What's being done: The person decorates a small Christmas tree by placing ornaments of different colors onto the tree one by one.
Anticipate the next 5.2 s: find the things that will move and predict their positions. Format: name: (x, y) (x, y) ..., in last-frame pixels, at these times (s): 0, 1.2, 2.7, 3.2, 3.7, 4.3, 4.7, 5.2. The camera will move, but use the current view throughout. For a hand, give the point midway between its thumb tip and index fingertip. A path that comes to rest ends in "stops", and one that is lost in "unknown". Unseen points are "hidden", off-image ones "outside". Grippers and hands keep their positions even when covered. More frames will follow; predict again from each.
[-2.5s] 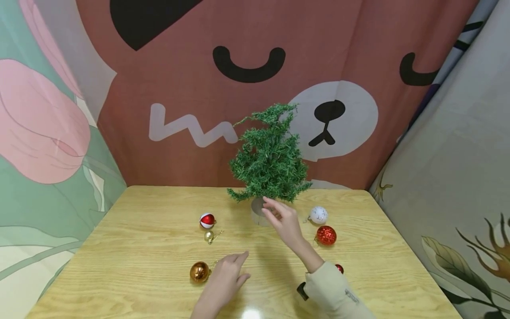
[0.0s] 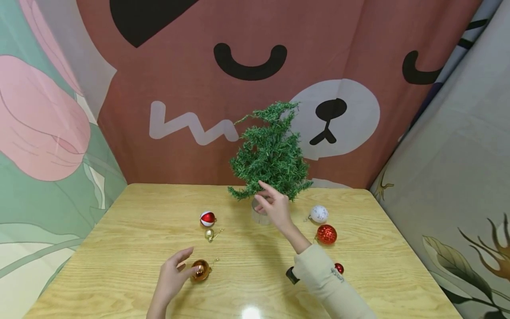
large shiny copper ball ornament: (200, 270) (202, 270) (212, 252) (218, 245) (223, 237) (226, 226) (226, 220) (229, 213)
left hand: (198, 258) (201, 266) (214, 249) (220, 241) (224, 234) (227, 224) (227, 218) (232, 213)

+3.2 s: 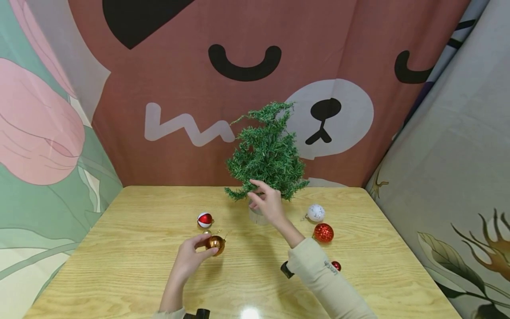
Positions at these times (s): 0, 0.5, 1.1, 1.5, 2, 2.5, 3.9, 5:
large shiny copper ball ornament: (215, 245) (220, 237) (223, 226) (224, 221) (226, 214) (231, 209) stops
left hand: (217, 242) (221, 235) (224, 225) (225, 218) (230, 214) (235, 210) stops

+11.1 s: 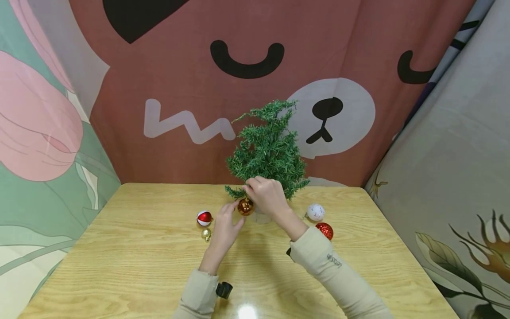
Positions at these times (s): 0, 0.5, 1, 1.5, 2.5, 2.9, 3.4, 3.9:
left hand: (244, 210) (241, 213) (237, 216) (230, 217) (211, 219) (205, 225) (204, 229) (205, 230)
right hand: (247, 184) (250, 172) (253, 165) stops

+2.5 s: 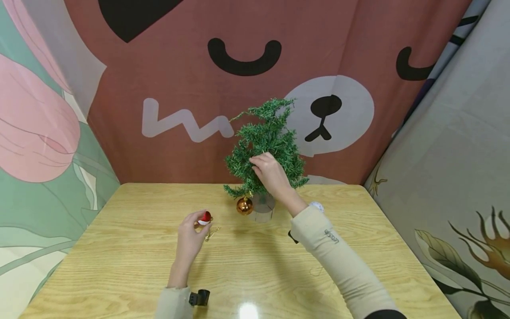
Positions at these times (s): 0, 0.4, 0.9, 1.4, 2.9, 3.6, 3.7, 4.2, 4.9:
small gold ball ornament: (206, 235) (206, 235) (206, 235) (205, 233) (205, 233) (205, 235) (206, 235) (210, 231) (215, 226)
left hand: (210, 219) (204, 224) (203, 228) (204, 229) (210, 229) (207, 234) (207, 233) (210, 230) (215, 227)

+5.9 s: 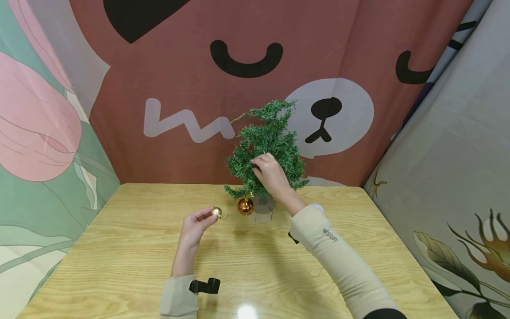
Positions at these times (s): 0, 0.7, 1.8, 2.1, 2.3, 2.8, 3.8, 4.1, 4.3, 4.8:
small gold ball ornament: (217, 212) (219, 207) (221, 202) (223, 199) (226, 197) (229, 193) (233, 177) (234, 171) stops
left hand: (217, 213) (219, 208) (221, 202) (223, 198) (225, 197) (229, 193) (233, 176) (235, 170) stops

